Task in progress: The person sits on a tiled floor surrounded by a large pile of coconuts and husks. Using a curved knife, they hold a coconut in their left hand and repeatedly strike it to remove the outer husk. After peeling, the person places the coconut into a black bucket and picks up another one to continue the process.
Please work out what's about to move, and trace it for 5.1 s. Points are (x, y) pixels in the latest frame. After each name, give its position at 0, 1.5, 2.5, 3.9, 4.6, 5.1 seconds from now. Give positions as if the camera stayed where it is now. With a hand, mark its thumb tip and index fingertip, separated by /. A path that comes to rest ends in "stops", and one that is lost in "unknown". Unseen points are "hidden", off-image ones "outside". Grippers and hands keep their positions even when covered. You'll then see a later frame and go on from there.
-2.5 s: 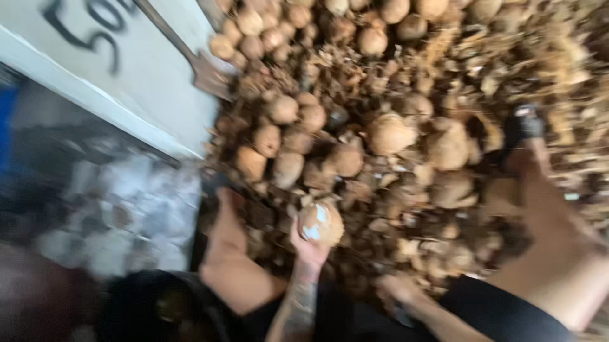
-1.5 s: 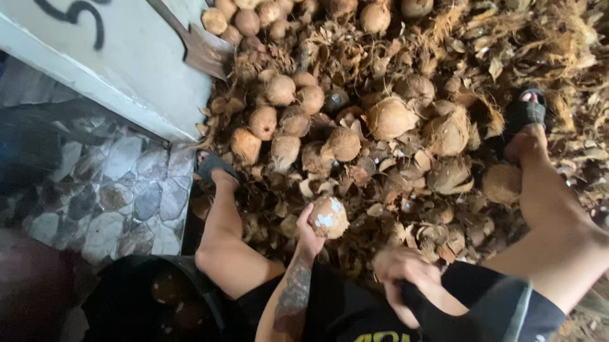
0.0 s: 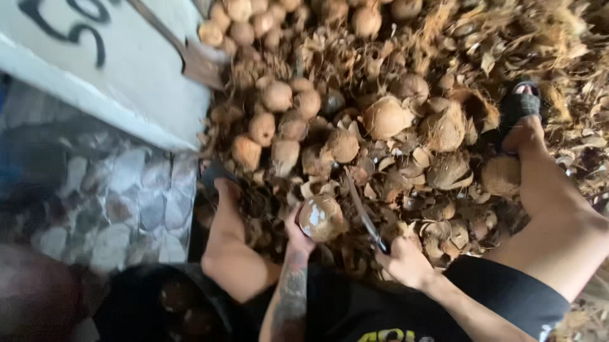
partly peeled coconut: (322, 219) (321, 221) (320, 217) (317, 213) (324, 228) (323, 234)
curved knife with black handle: (367, 220) (424, 313) (350, 244) (377, 224) (391, 236) (381, 224)
left hand: (300, 209)/(318, 206) (321, 224)/(312, 207) (305, 208)/(318, 207) (294, 209)/(315, 204) (309, 208)/(326, 210) (306, 209)/(321, 212)
right hand: (381, 264)/(388, 265) (378, 271)/(376, 268) (370, 281)/(379, 284) (374, 252)/(381, 248) (372, 277)/(377, 281) (384, 256)/(388, 259)

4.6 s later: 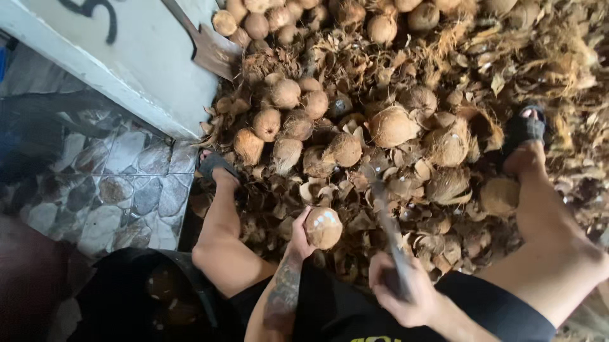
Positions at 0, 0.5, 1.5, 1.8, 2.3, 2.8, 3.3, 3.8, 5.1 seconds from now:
partly peeled coconut: (323, 228) (321, 234) (319, 218) (319, 223) (319, 223) (316, 216) (318, 223) (321, 221) (311, 212)
curved knife with black handle: (392, 239) (381, 226) (375, 262) (410, 243) (361, 236) (365, 227) (373, 238) (381, 245) (376, 224)
left hand: (308, 207)/(326, 210) (305, 208)/(320, 212) (300, 208)/(311, 203) (306, 206)/(319, 206) (302, 206)/(317, 202) (295, 209)/(310, 205) (296, 210)/(317, 201) (297, 207)/(317, 201) (288, 207)/(306, 201)
right hand: (372, 279)/(375, 284) (382, 259)/(386, 261) (373, 275)/(369, 263) (382, 263)/(378, 266) (369, 276)/(368, 273) (378, 270)/(376, 260) (382, 272)/(389, 285) (378, 266)/(388, 260) (380, 267)/(397, 248)

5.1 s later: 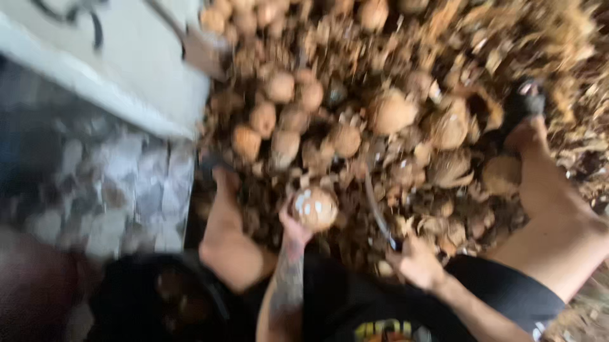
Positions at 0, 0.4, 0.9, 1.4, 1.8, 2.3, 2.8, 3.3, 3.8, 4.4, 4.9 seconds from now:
partly peeled coconut: (314, 209) (325, 218) (326, 218) (325, 226) (322, 229) (324, 216) (328, 227) (329, 223) (330, 217) (320, 220) (325, 218)
curved knife with black handle: (380, 219) (360, 245) (367, 261) (465, 301) (370, 233) (370, 220) (367, 236) (359, 240) (359, 241) (383, 228) (355, 251)
left hand: (291, 205)/(309, 198) (306, 202)/(318, 201) (322, 219)/(316, 202) (308, 208)/(324, 207) (301, 210)/(311, 206) (304, 209)/(321, 207) (315, 203)/(327, 208) (321, 205)/(329, 205) (320, 205)/(330, 210) (303, 205)/(321, 203) (304, 202)/(324, 202)
right hand: (386, 261)/(402, 241) (375, 277)/(382, 279) (383, 271)/(385, 267) (387, 271)/(391, 280) (382, 268)/(383, 271) (390, 267)/(390, 261) (392, 272)/(391, 268) (391, 272)/(385, 265) (385, 270)/(379, 259) (377, 278)/(385, 278) (373, 280)/(372, 276)

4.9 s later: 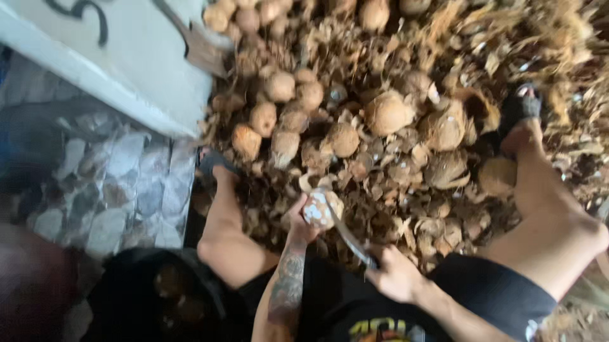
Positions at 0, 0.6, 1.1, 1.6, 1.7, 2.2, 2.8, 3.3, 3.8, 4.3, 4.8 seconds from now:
curved knife with black handle: (350, 241) (368, 213) (353, 232) (413, 300) (355, 233) (430, 298) (431, 301) (440, 228) (365, 217) (360, 227) (355, 238)
left hand: (302, 192)/(321, 193) (296, 197)/(316, 190) (303, 190)/(320, 190) (303, 190)/(319, 195) (302, 190)/(317, 193) (307, 192)/(321, 195) (306, 197)/(317, 196) (309, 204)/(312, 196) (296, 192)/(308, 191) (305, 199)/(319, 195) (304, 201)/(318, 195)
right hand: (367, 270)/(366, 265) (376, 248)/(372, 245) (367, 263)/(378, 271) (371, 269)/(369, 267) (368, 260)/(366, 250) (372, 272)/(375, 261) (376, 261)/(374, 264) (382, 249)/(384, 262) (368, 252)/(377, 258) (373, 262)/(380, 267) (369, 267)/(373, 272)

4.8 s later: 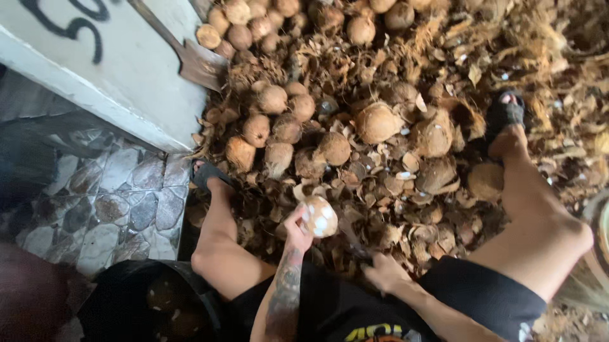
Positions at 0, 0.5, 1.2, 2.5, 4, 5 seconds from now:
curved knife with black handle: (354, 242) (420, 289) (345, 245) (372, 245) (361, 259) (386, 225)
left hand: (302, 209)/(316, 202) (303, 203)/(321, 203) (292, 202)/(303, 199) (291, 206)/(307, 200) (297, 202)/(313, 203) (300, 204)/(314, 198)
right hand: (369, 270)/(374, 274) (375, 266)/(374, 264) (352, 279)/(365, 287) (369, 261)/(386, 270) (366, 264)/(371, 261) (371, 251)/(376, 257)

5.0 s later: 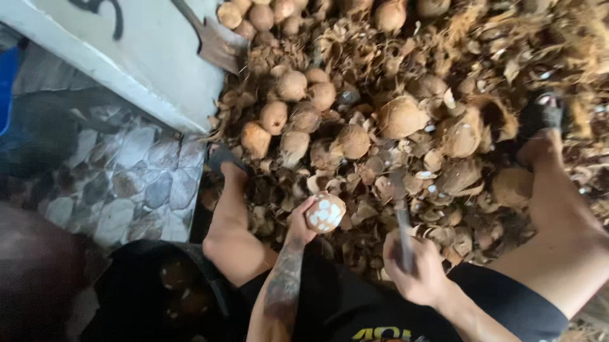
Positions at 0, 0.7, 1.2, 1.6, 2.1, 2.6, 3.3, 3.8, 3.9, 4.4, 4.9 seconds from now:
curved knife with black handle: (403, 226) (383, 260) (377, 236) (370, 219) (376, 220) (373, 228) (361, 225) (374, 219) (361, 249) (377, 218) (360, 214)
left hand: (313, 197)/(327, 192) (316, 197)/(326, 197) (314, 198)/(329, 198) (304, 196)/(329, 192) (301, 194)/(331, 192) (309, 195)/(328, 194) (312, 197)/(329, 196) (306, 197)/(328, 193) (313, 197)/(329, 198) (312, 201)/(327, 201) (299, 198)/(325, 192)
right hand: (386, 252)/(391, 259) (376, 263)/(376, 258) (376, 267)/(374, 250) (381, 255)/(390, 256) (385, 256)/(384, 259) (381, 257)/(382, 261) (378, 263)/(373, 257) (381, 252)/(382, 247) (383, 269)/(380, 255) (386, 253)/(382, 238) (378, 252)/(378, 258)

